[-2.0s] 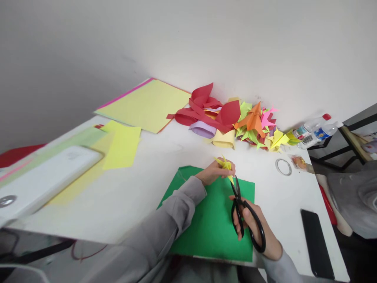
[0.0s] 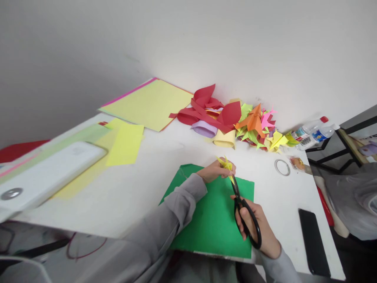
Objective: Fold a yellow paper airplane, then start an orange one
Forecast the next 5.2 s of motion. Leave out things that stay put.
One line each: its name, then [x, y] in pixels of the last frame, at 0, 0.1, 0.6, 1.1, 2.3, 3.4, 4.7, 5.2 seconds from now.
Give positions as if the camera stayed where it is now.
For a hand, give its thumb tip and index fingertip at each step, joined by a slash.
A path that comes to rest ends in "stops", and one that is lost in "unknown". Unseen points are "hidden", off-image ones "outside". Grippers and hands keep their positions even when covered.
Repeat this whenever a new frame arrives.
yellow paper airplane: [227, 165] [227, 165] [227, 165] [227, 165] [227, 165] [228, 165] [236, 160] [240, 166]
black scissors: [242, 208] [241, 208] [242, 208] [242, 209] [241, 210] [241, 209] [255, 188] [258, 184]
left hand: [234, 175]/[231, 178] [235, 175]/[231, 178] [235, 176]/[231, 178] [235, 175]/[232, 178] [235, 175]/[232, 178] [235, 175]/[232, 179] [231, 173]/[237, 167] [242, 173]/[244, 162]
right hand: [239, 207]/[228, 202] [240, 207]/[228, 202] [240, 207]/[228, 203] [239, 207]/[228, 203] [239, 209]/[229, 205] [237, 208]/[229, 204] [244, 184]/[247, 175] [245, 180]/[254, 169]

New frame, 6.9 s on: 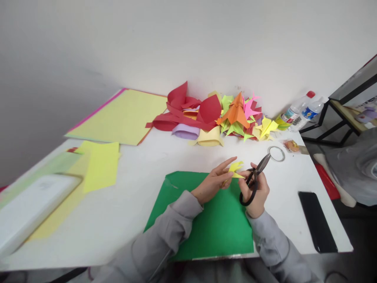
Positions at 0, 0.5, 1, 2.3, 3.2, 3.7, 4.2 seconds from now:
yellow paper airplane: [235, 168] [230, 168] [225, 167] [219, 160] [220, 162] [220, 161] [223, 168]
black scissors: [253, 179] [248, 184] [246, 184] [239, 201] [241, 205] [242, 205] [243, 211]
left hand: [234, 173]/[236, 157] [232, 172]/[235, 161] [228, 171]/[230, 157] [221, 163]/[228, 156] [221, 164]/[229, 158] [223, 165]/[230, 159] [227, 174]/[232, 162]
right hand: [240, 178]/[250, 166] [235, 182]/[245, 169] [231, 185]/[241, 170] [239, 198]/[226, 196] [240, 201]/[227, 199] [239, 200]/[227, 198] [237, 207]/[230, 206]

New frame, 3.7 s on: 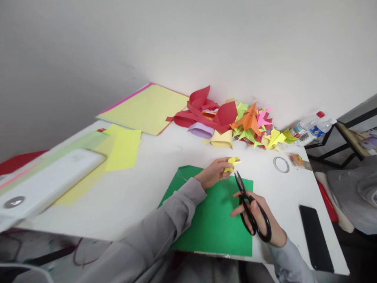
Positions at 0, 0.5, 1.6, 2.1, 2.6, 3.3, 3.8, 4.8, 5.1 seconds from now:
left hand: [234, 166]/[240, 162] [237, 175]/[242, 165] stops
right hand: [249, 199]/[234, 198] [247, 205]/[236, 206] [249, 212]/[235, 207] [250, 211]/[235, 206] [252, 210]/[236, 205] [249, 208]/[235, 207] [249, 206]/[236, 209] stops

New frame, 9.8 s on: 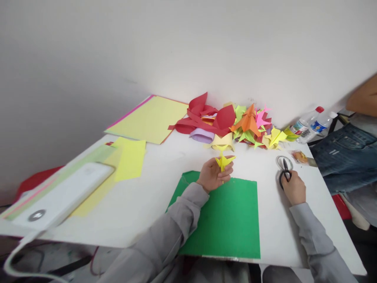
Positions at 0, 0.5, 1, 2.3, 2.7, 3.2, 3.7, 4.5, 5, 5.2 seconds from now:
yellow paper airplane: [224, 162] [224, 160] [232, 168] [244, 172] [242, 175] [242, 176] [235, 188] [231, 174] stops
left hand: [224, 158]/[233, 158] [224, 156]/[230, 158] [231, 164]/[240, 168] [241, 172]/[239, 173] [241, 177]/[237, 175] [243, 183]/[242, 177] [244, 200]/[240, 193] [246, 176]/[237, 177] stops
right hand: [284, 175]/[288, 172] [284, 172]/[288, 168] [247, 172]/[245, 170] [243, 177]/[245, 173] [245, 178]/[247, 176] [246, 173]/[248, 176] [239, 185]/[239, 186] [243, 177]/[243, 179] stops

